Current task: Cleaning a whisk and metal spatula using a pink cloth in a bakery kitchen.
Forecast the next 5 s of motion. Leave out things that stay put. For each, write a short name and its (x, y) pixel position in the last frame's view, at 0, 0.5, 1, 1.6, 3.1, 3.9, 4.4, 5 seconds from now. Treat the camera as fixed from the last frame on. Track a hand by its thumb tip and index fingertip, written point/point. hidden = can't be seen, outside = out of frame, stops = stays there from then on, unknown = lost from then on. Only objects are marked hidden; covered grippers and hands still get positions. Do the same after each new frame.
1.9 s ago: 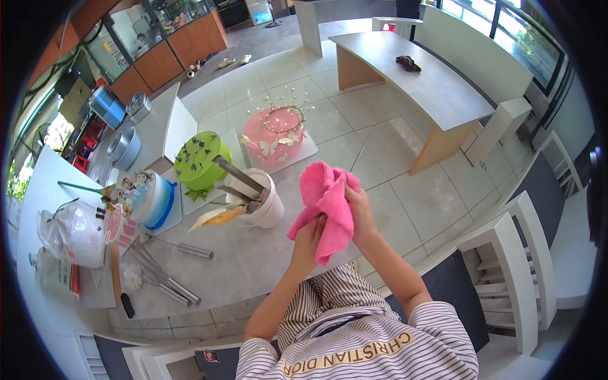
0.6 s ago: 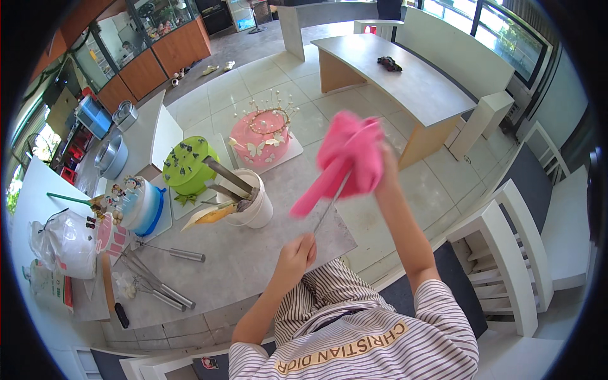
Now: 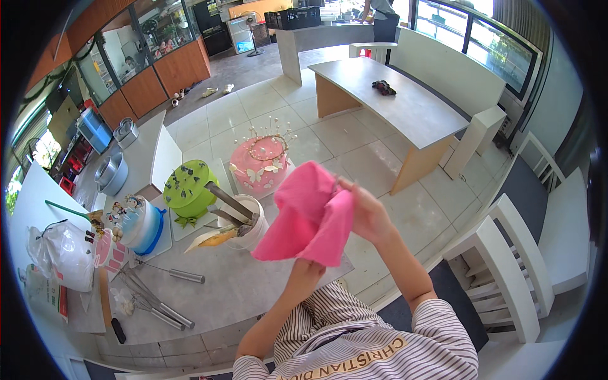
pink cloth: (308, 217) (326, 189) (307, 252) (335, 245) (333, 233) (325, 254) (327, 256) (331, 255)
thin metal spatula: (352, 176) (330, 242) (324, 204) (313, 271) (305, 267) (150, 234) (194, 196) (220, 219)
left hand: (326, 260)/(325, 254) (325, 261)/(323, 266) (308, 268)/(306, 259) (287, 292)/(281, 291) (291, 281)/(280, 289) (168, 228)/(171, 224) (221, 217)/(214, 210) (204, 232)/(199, 219)
right hand: (352, 185)/(330, 179) (354, 159)/(339, 160) (320, 229)/(314, 230) (349, 243)/(348, 236) (325, 251)/(325, 248) (329, 262)/(329, 257) (325, 263)/(329, 255) (329, 260)/(334, 252)

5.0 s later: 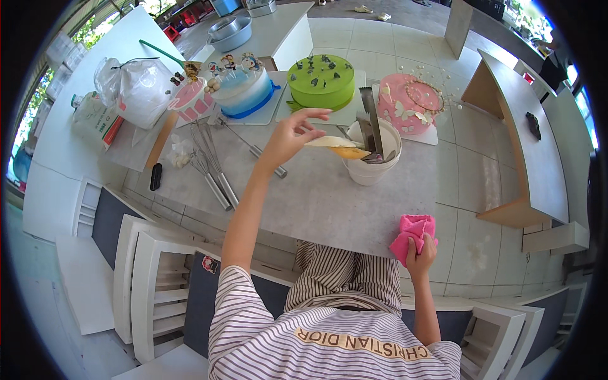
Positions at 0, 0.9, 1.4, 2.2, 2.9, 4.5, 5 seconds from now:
steel balloon whisk: (209, 178) (209, 178) (209, 178) (200, 185) (429, 211) (409, 178) (406, 177)
left hand: (323, 134)/(324, 118) (313, 141)/(304, 119) (265, 162)/(240, 157) (207, 189)/(209, 197) (399, 235)/(387, 230) (408, 204)/(406, 197) (405, 204)/(402, 201)

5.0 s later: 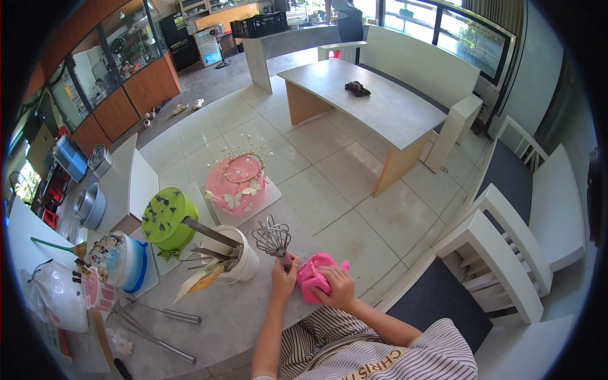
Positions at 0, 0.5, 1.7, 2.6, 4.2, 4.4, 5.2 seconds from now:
pink cloth: (316, 275) hidden (318, 274) (328, 249) (352, 229) (367, 228) (380, 234)
steel balloon whisk: (276, 244) (276, 244) (278, 245) (349, 221) (339, 251) (347, 254) (352, 271)
left hand: (296, 260)/(293, 260) (297, 260)/(292, 259) (297, 260)/(293, 260) (327, 283)/(322, 264) (317, 291)/(326, 309) (326, 294)/(331, 310) (320, 307)/(330, 327)

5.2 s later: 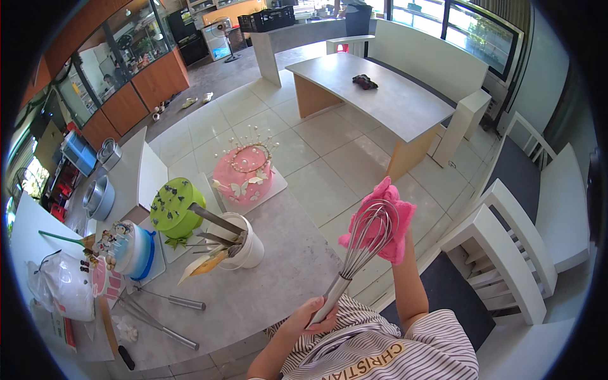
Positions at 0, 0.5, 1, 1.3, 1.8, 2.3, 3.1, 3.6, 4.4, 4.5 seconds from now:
pink cloth: (382, 224) (386, 220) (380, 228) (378, 222) (343, 239) (355, 243) (349, 236) (373, 208) (353, 229) (356, 222)
steel balloon whisk: (353, 260) (355, 258) (351, 258) (347, 251) (334, 231) (346, 240) (366, 202) (355, 247) (379, 193) (379, 190)
left hand: (320, 295)/(330, 316) (321, 293)/(329, 318) (316, 291)/(322, 316) (315, 286)/(322, 311) (315, 268)/(330, 293) (325, 284)/(334, 294) (346, 281)/(337, 271) (344, 295)/(332, 289) (343, 276)/(335, 259) (343, 277)/(335, 260)
right hand: (388, 206)/(375, 198) (388, 208)/(393, 194) (390, 213)/(386, 200) (377, 211)/(382, 192) (350, 225)/(350, 209) (359, 232)/(361, 213) (352, 218)/(356, 206) (391, 190)/(392, 183) (359, 210)/(365, 199) (362, 206)/(369, 197)

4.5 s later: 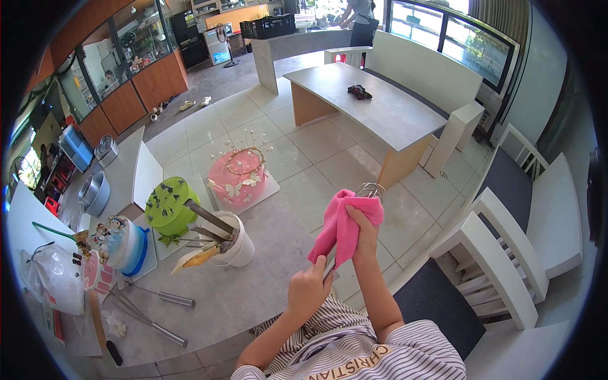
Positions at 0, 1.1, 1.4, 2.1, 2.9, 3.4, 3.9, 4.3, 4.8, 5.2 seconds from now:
pink cloth: (344, 223) (399, 203) (339, 235) (339, 222) (328, 221) (359, 179) (295, 226) (322, 206) (329, 198) (362, 175)
steel balloon whisk: (367, 193) (324, 251) (301, 270) (295, 220) (328, 183) (322, 237) (308, 176) (318, 254) (321, 241) (325, 248)
left hand: (330, 276)/(322, 259) (300, 286)/(294, 276) (296, 280)/(294, 267) (297, 260)/(303, 276) (317, 267)/(307, 263) (308, 279)/(298, 274) (317, 267)/(312, 259) (323, 268)/(317, 266) (321, 284)/(312, 276) (318, 289)/(311, 283)
right hand: (349, 208)/(357, 199) (400, 192)/(403, 184) (314, 262)/(308, 245) (380, 198)/(351, 194) (300, 253)/(303, 237) (352, 152)/(345, 154) (285, 229)/(292, 205) (319, 196)/(318, 185) (339, 173)/(330, 170) (360, 161)/(362, 157)

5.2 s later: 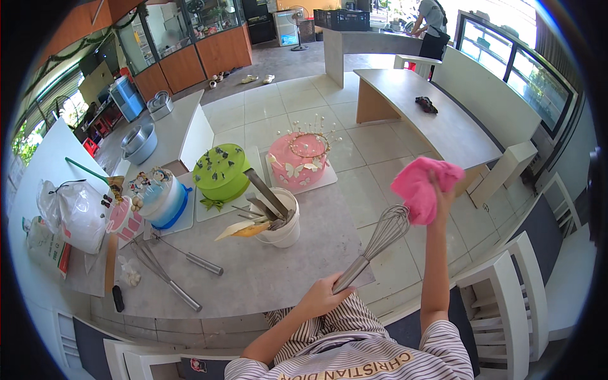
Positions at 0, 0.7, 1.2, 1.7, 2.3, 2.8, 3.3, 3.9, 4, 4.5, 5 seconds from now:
pink cloth: (423, 187) (357, 235) (387, 219) (349, 250) (457, 212) (367, 228) (404, 196) (388, 202) (395, 197) (418, 181) (398, 192)
steel balloon whisk: (372, 249) (335, 260) (363, 253) (367, 226) (351, 243) (357, 259) (351, 220) (376, 227) (372, 229) (366, 234) (374, 242)
left hand: (355, 288)/(348, 280) (327, 264)/(327, 255) (344, 286)/(331, 274) (351, 260)/(351, 247) (344, 275)/(340, 282) (353, 277)/(341, 274) (343, 265)/(343, 275) (357, 264)/(355, 284) (355, 265)/(354, 284) (343, 267)/(340, 284) (349, 272)/(342, 286)
right hand: (425, 173)/(426, 170) (355, 250)/(352, 239) (376, 224)/(380, 216) (382, 220)/(361, 217) (474, 211)/(451, 192) (365, 236)/(379, 236) (426, 188)/(409, 186) (387, 200)/(392, 189) (385, 199)/(396, 188) (418, 182)/(420, 175) (432, 178)/(421, 193)

